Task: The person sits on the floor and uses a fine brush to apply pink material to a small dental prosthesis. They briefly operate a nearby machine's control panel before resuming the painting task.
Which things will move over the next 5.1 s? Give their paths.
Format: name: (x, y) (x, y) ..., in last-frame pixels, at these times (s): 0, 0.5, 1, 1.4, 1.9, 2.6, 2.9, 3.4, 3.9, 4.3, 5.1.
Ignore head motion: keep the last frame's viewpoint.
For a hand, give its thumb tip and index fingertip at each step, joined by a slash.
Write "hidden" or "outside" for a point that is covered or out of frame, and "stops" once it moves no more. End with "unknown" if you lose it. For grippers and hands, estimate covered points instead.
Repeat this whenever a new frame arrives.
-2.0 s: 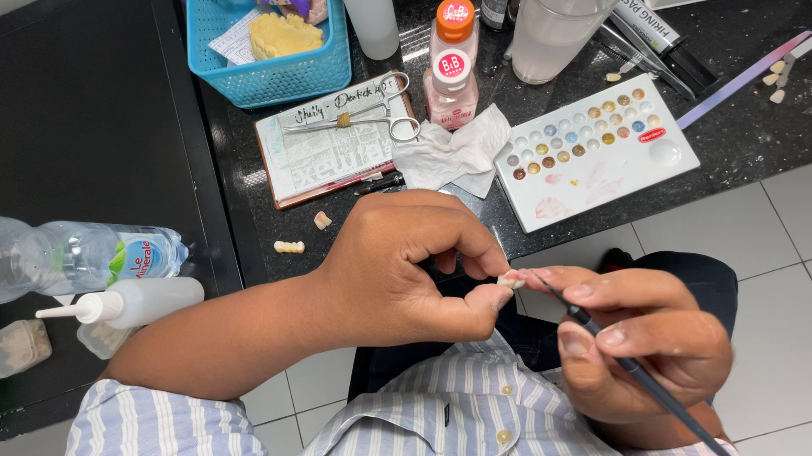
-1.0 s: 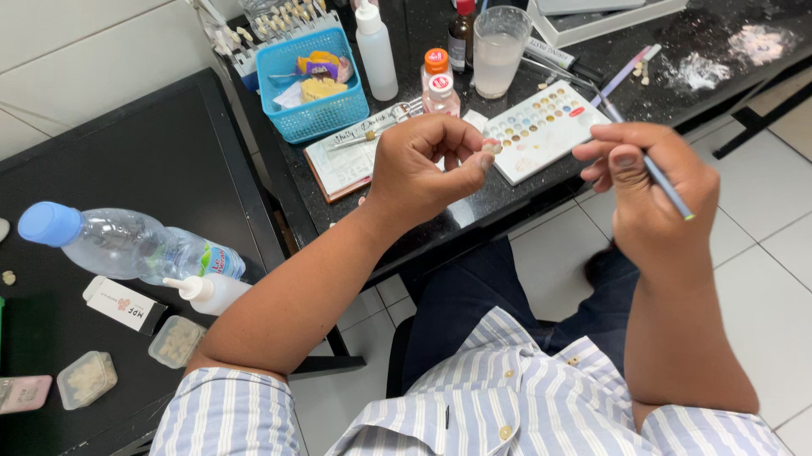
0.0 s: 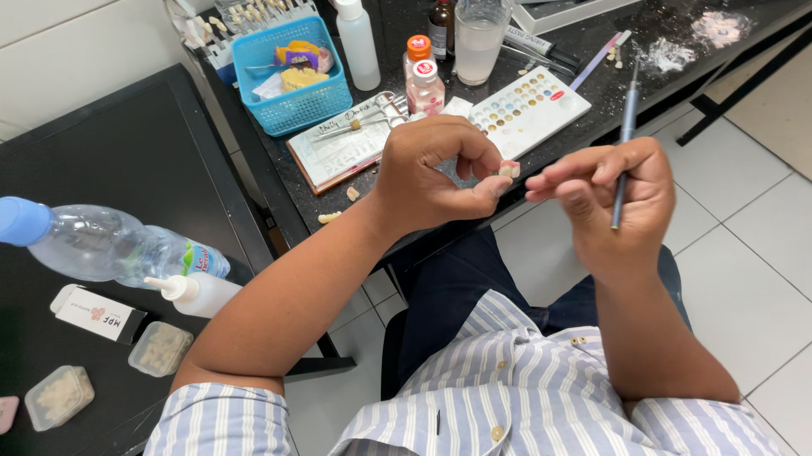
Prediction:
small dental prosthesis with pink gum: (509, 170) (519, 193) (520, 194) (523, 192) (525, 190) (530, 184) (533, 183) (531, 186) (528, 177) stops
fine brush with gray-blue handle: (625, 146) (591, 167) (593, 169) (596, 168) (591, 168) (589, 161) (592, 158) (589, 160) (568, 160) (564, 160) (546, 164)
left hand: (506, 179)/(489, 168) (511, 203)/(499, 187) (512, 210)/(499, 197) (514, 208)/(503, 198) (514, 202)/(503, 192) (517, 196)/(512, 186) (520, 198)/(518, 186) (519, 200)/(515, 188) (513, 184)/(509, 177) (518, 185)/(518, 176) (521, 190)/(515, 176)
right hand: (578, 183)/(599, 181) (537, 210)/(583, 194) (537, 208)/(583, 195) (539, 207)/(585, 194) (541, 199)/(582, 190) (546, 191)/(584, 183) (546, 193)/(587, 179) (544, 194)/(587, 184) (541, 186)/(573, 174) (547, 187)/(577, 179) (545, 188)/(570, 183)

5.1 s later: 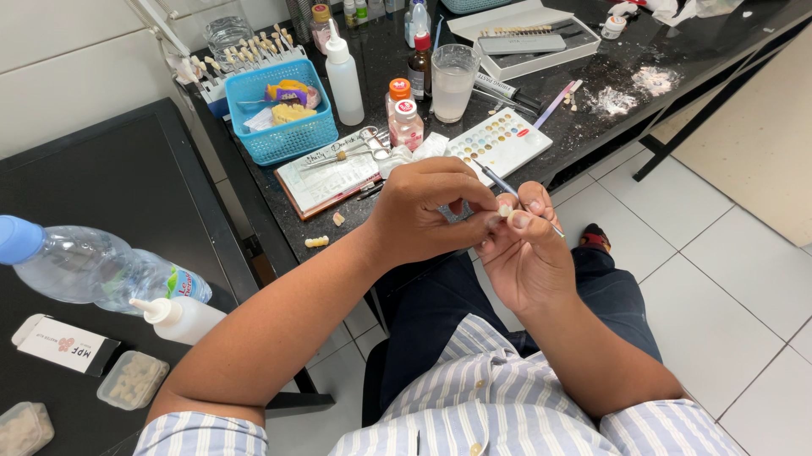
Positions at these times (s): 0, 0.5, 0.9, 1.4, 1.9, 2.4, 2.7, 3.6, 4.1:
small dental prosthesis with pink gum: (506, 210) (509, 210) (507, 211) (504, 212) (493, 193) stops
fine brush with gray-blue handle: (516, 196) (525, 192) (536, 192) (536, 192) (557, 192) (570, 190) (565, 194) (469, 220) (450, 232)
left hand: (495, 219)/(490, 207) (501, 219)/(491, 209) (499, 222)/(493, 212) (493, 223)/(484, 215) (488, 202)/(477, 194) (484, 201)/(472, 191) (488, 202)/(474, 191) (479, 197)/(470, 189) (478, 200)/(469, 193)
right hand: (516, 217)/(538, 214) (520, 218)/(543, 210) (517, 220)/(546, 208) (514, 222)/(544, 210) (529, 219)/(557, 211) (549, 214)/(571, 215) (547, 220)/(562, 219) (470, 242)/(467, 234) (444, 234)/(446, 216)

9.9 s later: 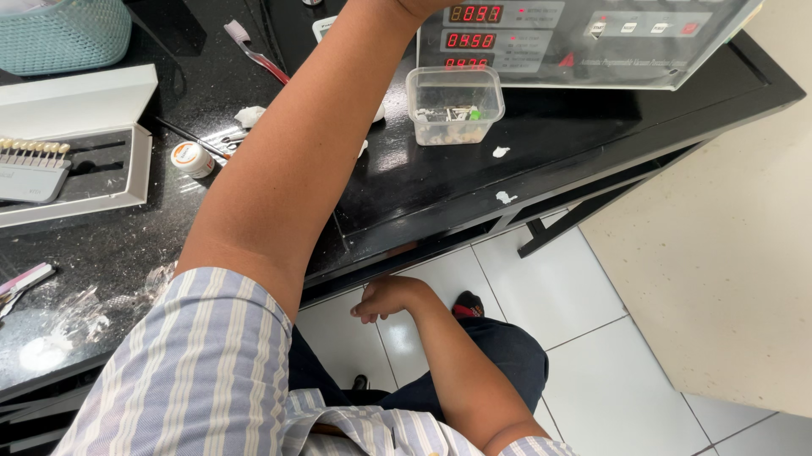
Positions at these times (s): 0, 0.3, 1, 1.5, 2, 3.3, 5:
right hand: (341, 317)/(362, 325) (341, 319)/(361, 327) (347, 301)/(355, 305) (364, 237)/(372, 243) (376, 231)/(383, 237) (390, 237)/(395, 243) (678, 32)/(679, 20)

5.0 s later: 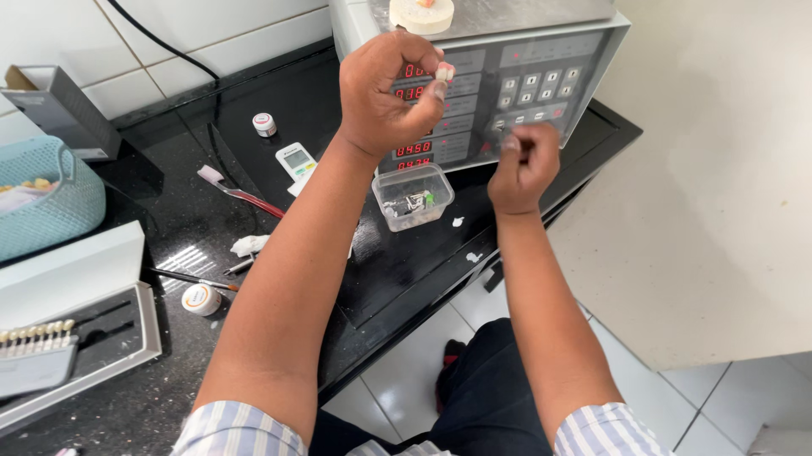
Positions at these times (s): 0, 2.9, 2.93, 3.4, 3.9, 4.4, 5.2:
right hand: (538, 127)/(536, 120) (507, 129)/(500, 118) (506, 129)/(500, 119) (521, 123)/(510, 114) stops

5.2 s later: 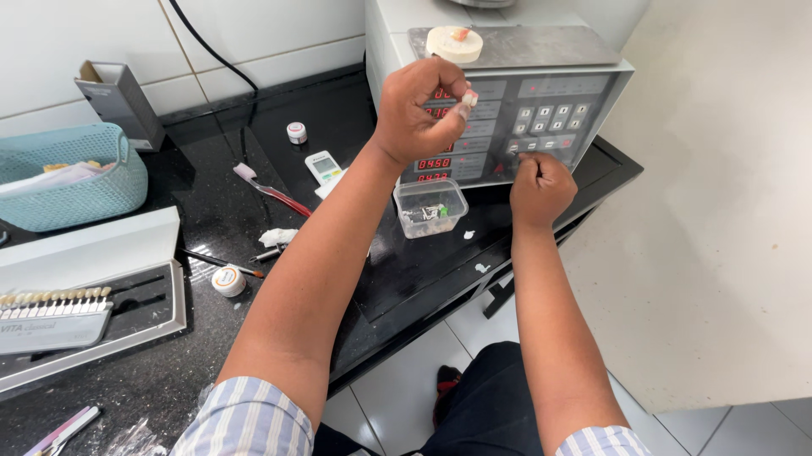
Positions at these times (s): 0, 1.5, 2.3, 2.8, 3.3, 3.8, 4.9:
small dental prosthesis with pink gum: (469, 98) outside outside outside outside outside outside
left hand: (499, 75)/(491, 65) outside outside outside outside outside outside
right hand: (535, 153)/(523, 146) (454, 286)/(438, 272) outside outside outside outside outside

